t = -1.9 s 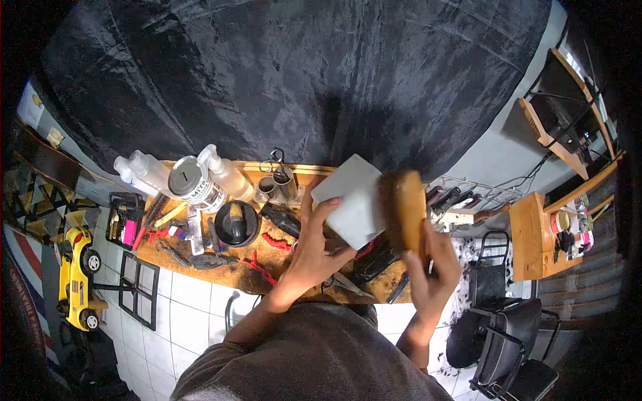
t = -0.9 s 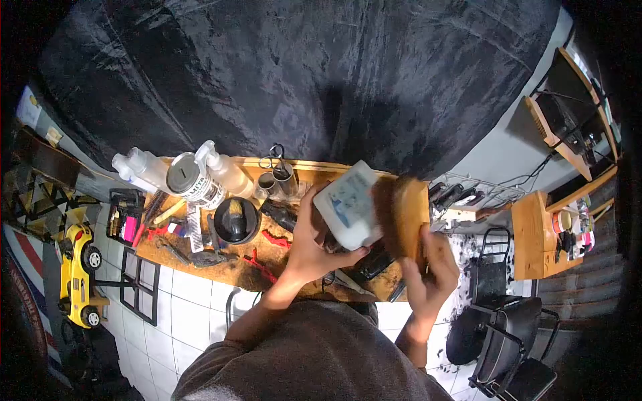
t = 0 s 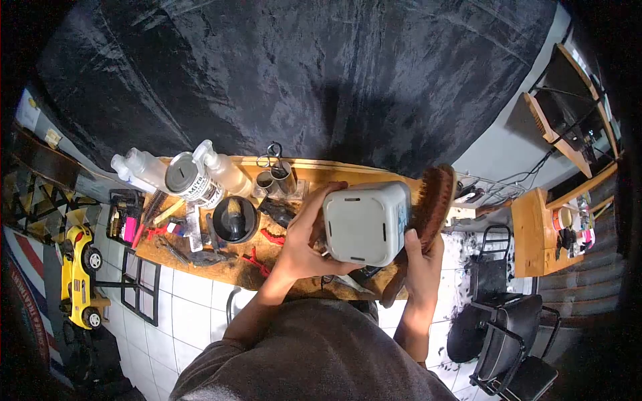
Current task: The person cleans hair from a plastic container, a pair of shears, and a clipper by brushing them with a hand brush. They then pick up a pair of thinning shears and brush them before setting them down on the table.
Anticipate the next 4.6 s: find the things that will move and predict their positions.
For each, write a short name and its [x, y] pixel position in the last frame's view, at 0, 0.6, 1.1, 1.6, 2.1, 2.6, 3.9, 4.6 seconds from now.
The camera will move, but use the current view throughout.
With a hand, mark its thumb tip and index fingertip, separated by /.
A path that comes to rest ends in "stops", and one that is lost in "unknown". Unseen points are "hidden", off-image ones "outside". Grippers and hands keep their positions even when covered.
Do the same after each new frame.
wooden hand brush: [433, 216] [419, 194] [414, 191] [410, 216] [356, 256] [415, 222] [364, 251] [251, 265]
white square plastic container: [366, 223] [356, 217] [338, 206] [344, 196] [356, 201] [338, 190] [335, 197] [335, 197]
translucent slotted container lid: hidden hidden hidden [337, 247] [337, 247] [337, 247] [264, 243] [221, 251]
left hand: [359, 262]/[335, 183] [358, 249]/[340, 194] [351, 240]/[312, 187] [320, 216]/[313, 180] [344, 235]/[346, 203] [334, 221]/[331, 209] [259, 254]/[250, 241] [210, 242]/[229, 227]
right hand: [407, 231]/[410, 218] [415, 227]/[426, 199] [407, 219]/[426, 192] [374, 236]/[387, 217] [373, 247]/[371, 238] [396, 252]/[410, 231] [327, 274]/[345, 257] [268, 304]/[276, 275]

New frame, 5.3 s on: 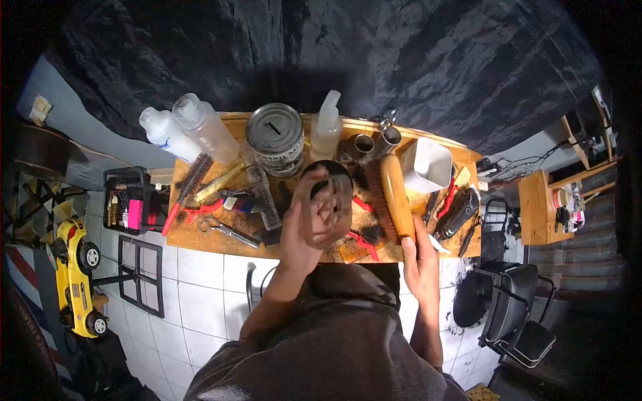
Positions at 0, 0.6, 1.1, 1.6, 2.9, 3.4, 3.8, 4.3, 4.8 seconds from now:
wooden hand brush: [395, 200] [393, 211] [389, 207] [367, 257] [380, 222] [370, 238] [373, 233] [380, 217] [366, 214]
translucent slotted container lid: [330, 209] [381, 196] [372, 200] [347, 189] [356, 185] [364, 182] [349, 175] [345, 188] [344, 197]
left hand: [292, 197]/[322, 173] [353, 195]/[361, 166] [343, 196]/[356, 173] [365, 200]/[344, 169] [324, 181]/[346, 155] [330, 187]/[348, 154] [332, 207]/[336, 164] [331, 210]/[336, 167] [307, 176]/[337, 164]
right hand: [406, 237]/[412, 214] [396, 249]/[406, 225] [388, 243]/[398, 218] [381, 272]/[373, 250] [390, 252]/[392, 220] [389, 264]/[386, 233] [395, 257]/[385, 227] [396, 241]/[385, 212] [380, 258]/[378, 225]

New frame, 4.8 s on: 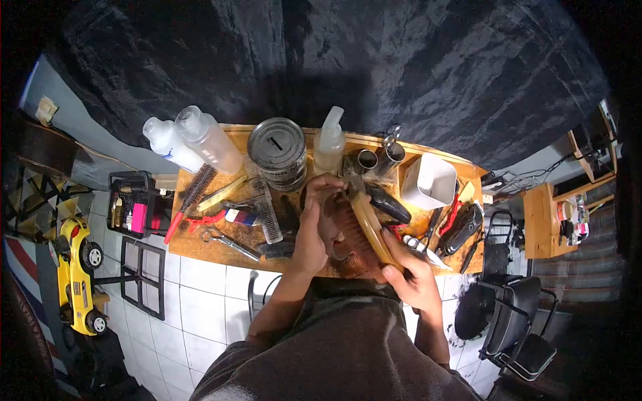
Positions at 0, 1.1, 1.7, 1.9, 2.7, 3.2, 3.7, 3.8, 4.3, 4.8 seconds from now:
wooden hand brush: [366, 233] [381, 260] [414, 216] [384, 256] [390, 222] [405, 225] [417, 225] [405, 232] [395, 242] [394, 225]
translucent slotted container lid: [341, 221] [348, 216] [382, 227] [392, 222] [339, 214] [363, 208] [381, 221] [369, 209] [378, 204] [353, 213]
left hand: [307, 195]/[338, 183] [320, 193]/[345, 178] [381, 247]/[371, 227] [384, 256]/[378, 218] [305, 243]/[350, 195] [332, 226]/[382, 196] [384, 242]/[379, 197] [382, 236]/[370, 191] [383, 243]/[364, 189] [341, 221]/[348, 177]
right hand: [378, 277]/[377, 244] [398, 288]/[396, 257] [413, 258]/[426, 221] [398, 287]/[405, 252] [398, 258]/[404, 224] [417, 249]/[416, 219] [419, 255]/[430, 225] [410, 267]/[423, 234] [399, 274]/[417, 241] [396, 263]/[408, 233]

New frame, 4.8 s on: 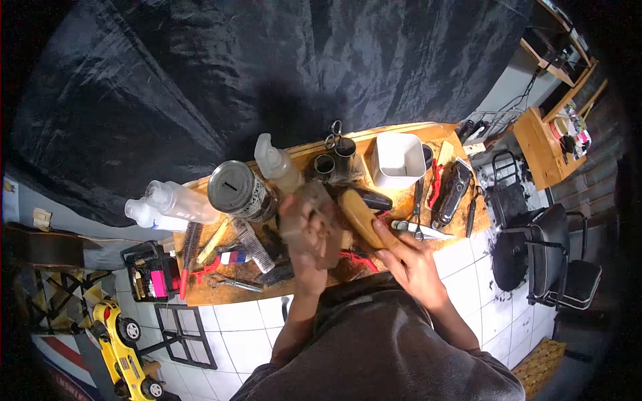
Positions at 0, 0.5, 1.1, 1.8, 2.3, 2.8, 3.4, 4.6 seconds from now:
wooden hand brush: [363, 221] [361, 243] [368, 226] [367, 253] [407, 214] [456, 166] [449, 145] [453, 139]
translucent slotted container lid: [312, 226] [313, 219] [336, 228] [335, 214] [368, 223] [409, 170] [403, 157] [405, 155]
left hand: [296, 239]/[301, 192] [349, 256]/[295, 207] [366, 261]/[327, 216] [348, 242]/[326, 195] [379, 242]/[362, 188] [422, 201]/[413, 147] [408, 182]/[402, 154] [398, 178]/[395, 171]
right hand: [379, 256]/[379, 223] [387, 260]/[379, 231] [390, 242]/[379, 219] [388, 263]/[373, 240] [419, 235]/[422, 206] [435, 182]/[435, 181] [429, 161]/[432, 157] [431, 153]/[433, 148]

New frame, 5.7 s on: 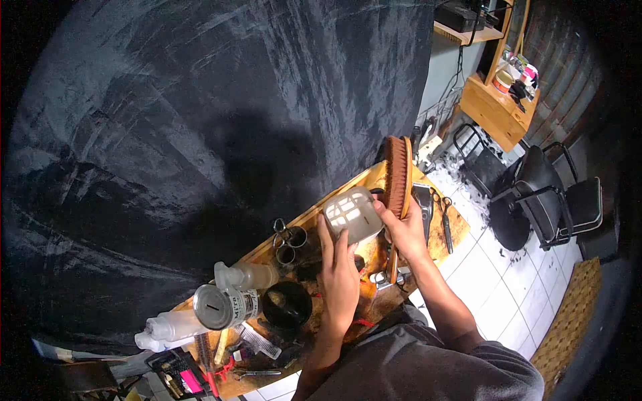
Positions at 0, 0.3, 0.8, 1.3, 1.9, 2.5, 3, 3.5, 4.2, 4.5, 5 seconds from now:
wooden hand brush: [398, 182] [398, 182] [389, 176] [435, 218] [466, 233] [474, 242] [473, 245] [482, 249] [475, 260] [398, 281] [347, 277]
black hair shears: [445, 223] [445, 223] [445, 223] [445, 223] [445, 223] [447, 220] [448, 223] [453, 231] [409, 265] [341, 325] [330, 349]
left hand: [352, 245]/[348, 232] [350, 247]/[346, 242] [357, 249]/[349, 246] [372, 261]/[363, 254] [434, 278]/[432, 271] [440, 281]/[437, 274] [444, 282]/[441, 274] [442, 283]/[440, 274] [399, 285]/[401, 277] [286, 307]/[320, 305] [272, 340]/[310, 345]
right hand: [377, 205]/[381, 194] [376, 202]/[379, 193] [373, 199]/[382, 192] [422, 244]/[430, 236] [452, 250]/[464, 252] [458, 246]/[459, 252] [455, 251]/[456, 254] [456, 260]/[460, 259] [436, 295]/[440, 288] [395, 332]/[390, 315] [357, 323]/[350, 303]

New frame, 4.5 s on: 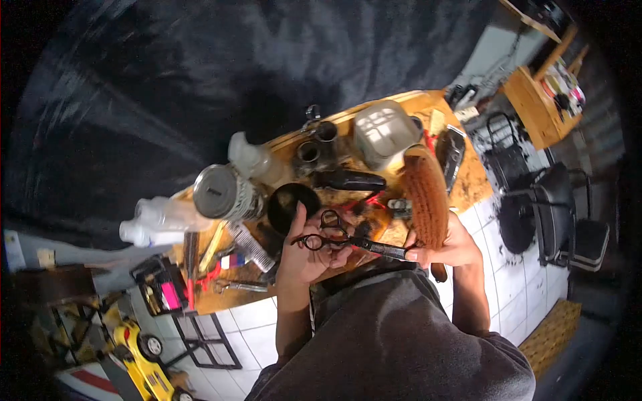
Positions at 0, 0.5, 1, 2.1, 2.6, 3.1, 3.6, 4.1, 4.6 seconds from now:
wooden hand brush: [427, 200] [376, 181] [412, 167] [399, 186] [401, 191] [399, 197] [407, 187] [404, 181] [403, 180]
black hair shears: [353, 241] [331, 267] [354, 252] [360, 253] [363, 249] [361, 246] [371, 253] [367, 251] [363, 249]
left hand: [297, 206]/[336, 210] [271, 244]/[314, 255] [341, 263]/[351, 252] [349, 258]/[362, 249] [350, 251]/[364, 243] [349, 246]/[359, 238] [358, 251]/[371, 241] [354, 248]/[369, 243] [352, 249]/[361, 236]
right hand: [411, 259]/[411, 239] [375, 237]/[371, 214] [408, 203]/[393, 193] [412, 216]/[417, 193] [414, 227]/[419, 201] [412, 238]/[414, 215] [417, 222]/[423, 205] [415, 215]/[422, 203] [413, 214]/[419, 202]

